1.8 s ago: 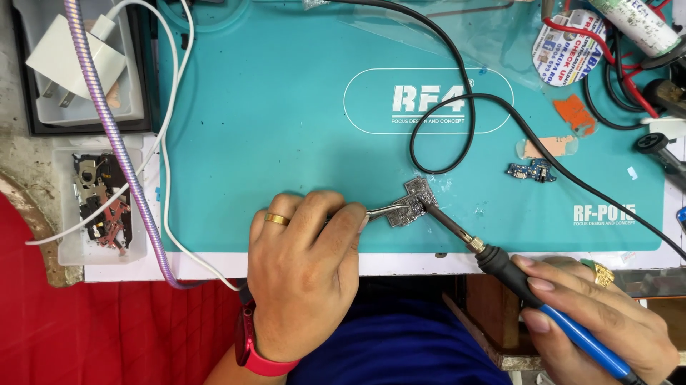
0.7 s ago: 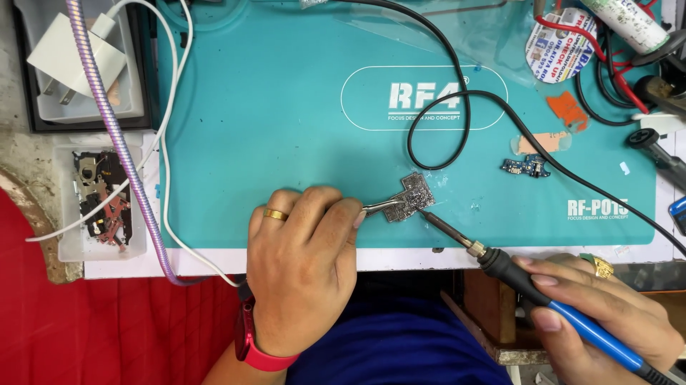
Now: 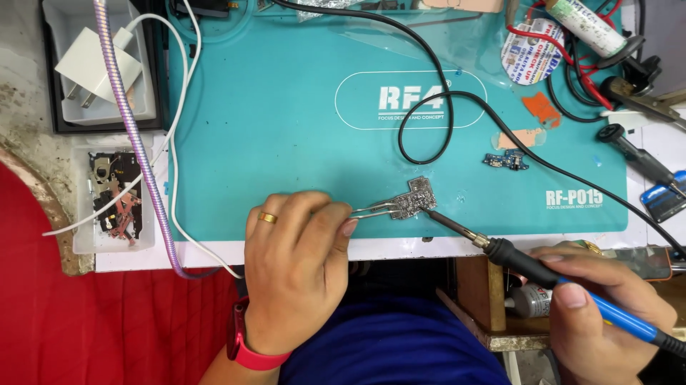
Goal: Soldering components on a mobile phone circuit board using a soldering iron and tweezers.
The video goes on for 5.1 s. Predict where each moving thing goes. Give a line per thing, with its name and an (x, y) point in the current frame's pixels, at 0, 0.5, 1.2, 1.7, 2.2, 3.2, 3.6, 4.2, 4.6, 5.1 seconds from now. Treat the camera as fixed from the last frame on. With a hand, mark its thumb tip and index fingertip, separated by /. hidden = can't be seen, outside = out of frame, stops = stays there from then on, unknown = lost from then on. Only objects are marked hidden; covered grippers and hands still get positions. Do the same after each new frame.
soldering iron with blue and black handle: (532, 268) (549, 287) (510, 286) (507, 280) (514, 282) (553, 204) (545, 200) (549, 199) (570, 207) (561, 226)
metal tweezers: (364, 213) (360, 230) (380, 209) (380, 204) (381, 203) (384, 199) (383, 196) (383, 195) (384, 213) (383, 209)
left hand: (345, 217)/(347, 212) (331, 235)/(347, 232) (350, 210)/(367, 212) (348, 208)/(367, 210) (342, 210)/(367, 211) (363, 203)/(367, 205) (363, 199)/(368, 205) (364, 200)/(367, 202) (357, 214)/(367, 213) (361, 210)/(368, 213)
right hand: (561, 279)/(555, 261) (615, 350)/(585, 296) (527, 315)/(528, 284) (526, 311)/(525, 281) (538, 314)/(531, 283) (583, 196)/(588, 200) (571, 197)/(571, 204) (574, 199)/(576, 202) (603, 203)/(600, 195) (605, 229)/(589, 215)

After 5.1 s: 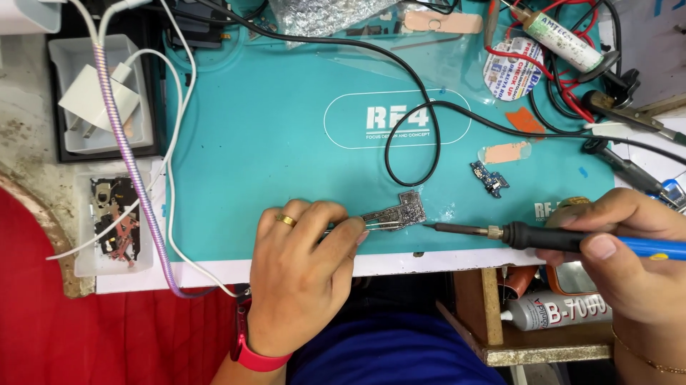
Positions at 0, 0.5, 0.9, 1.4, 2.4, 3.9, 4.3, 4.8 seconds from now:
soldering iron with blue and black handle: (550, 240) (531, 242) (532, 235) (536, 241) (541, 240) stops
right hand: (593, 242)/(577, 228) (552, 255)/(559, 239) (555, 252)/(560, 233) (560, 251)/(564, 239) (554, 254)/(563, 236) (556, 247)/(566, 234) (556, 250)/(564, 234) (561, 248)/(568, 232)

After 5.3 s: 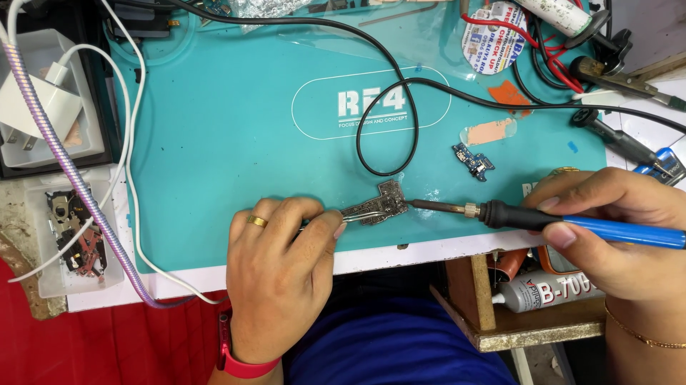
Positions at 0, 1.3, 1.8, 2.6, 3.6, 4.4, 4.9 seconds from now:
soldering iron with blue and black handle: (528, 219) (523, 225) (514, 226) (525, 226) stops
right hand: (553, 228)/(559, 212) (550, 236)/(554, 219) (536, 242)/(541, 221) (550, 240)/(552, 221) (551, 238)/(556, 221) stops

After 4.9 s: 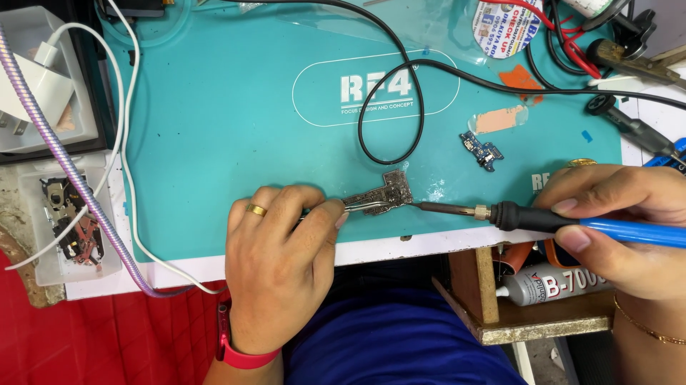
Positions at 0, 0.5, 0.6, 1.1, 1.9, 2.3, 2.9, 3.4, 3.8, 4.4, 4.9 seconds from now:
soldering iron with blue and black handle: (539, 220) (540, 220) (543, 218) (541, 220) (540, 220) (557, 222) (540, 219) (541, 218) (545, 222) stops
right hand: (565, 231)/(571, 215) (568, 231)/(572, 213) (572, 231)/(577, 211) (569, 231)/(574, 213) (570, 232)/(575, 213) (597, 237)/(598, 210) (574, 234)/(572, 210) (575, 233)/(573, 208) (579, 235)/(579, 212) (577, 232)/(579, 209) (576, 235)/(575, 213)

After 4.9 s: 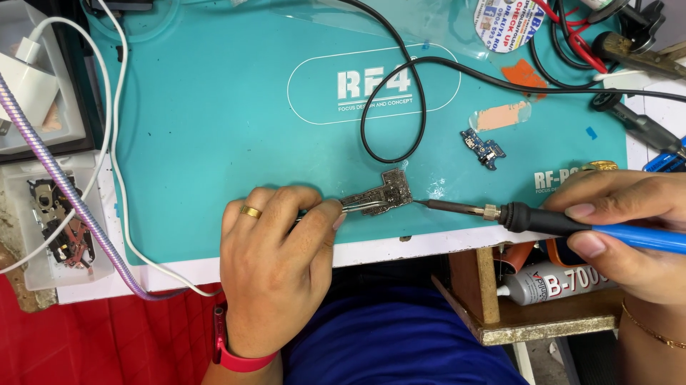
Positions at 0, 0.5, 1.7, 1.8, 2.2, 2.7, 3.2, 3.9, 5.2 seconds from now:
soldering iron with blue and black handle: (548, 222) (546, 223) (547, 223) (548, 223) (547, 222) (538, 228) (539, 225) (544, 225) (529, 232)
right hand: (580, 235)/(580, 212) (580, 237)/(580, 213) (580, 236)/(583, 211) (584, 235)/(584, 209) (582, 235)/(582, 211) (572, 242)/(560, 225) (574, 243)/(572, 217) (579, 239)/(572, 214) (563, 247)/(565, 221)

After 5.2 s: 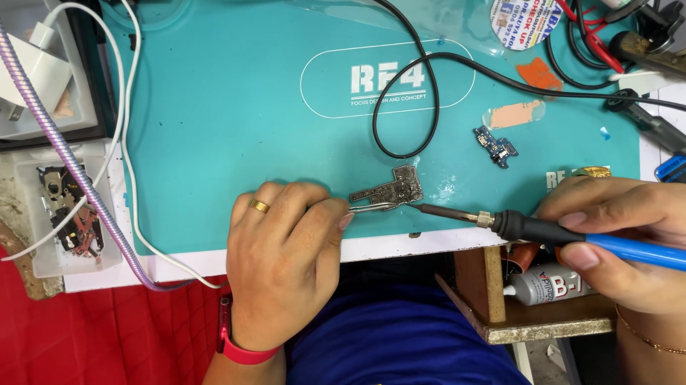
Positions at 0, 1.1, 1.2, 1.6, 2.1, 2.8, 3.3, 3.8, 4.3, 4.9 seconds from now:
soldering iron with blue and black handle: (540, 231) (537, 230) (534, 231) (538, 230) (538, 230) (538, 230) (535, 230) (534, 225) (533, 218) (531, 218)
right hand: (574, 247)/(577, 221) (571, 246)/(565, 222) (567, 245)/(565, 225) (571, 244)/(568, 223) (572, 245)/(569, 223) (568, 243)/(562, 222) (564, 243)/(561, 227) (566, 243)/(563, 221) (561, 236)/(554, 217) (553, 235)/(544, 225)

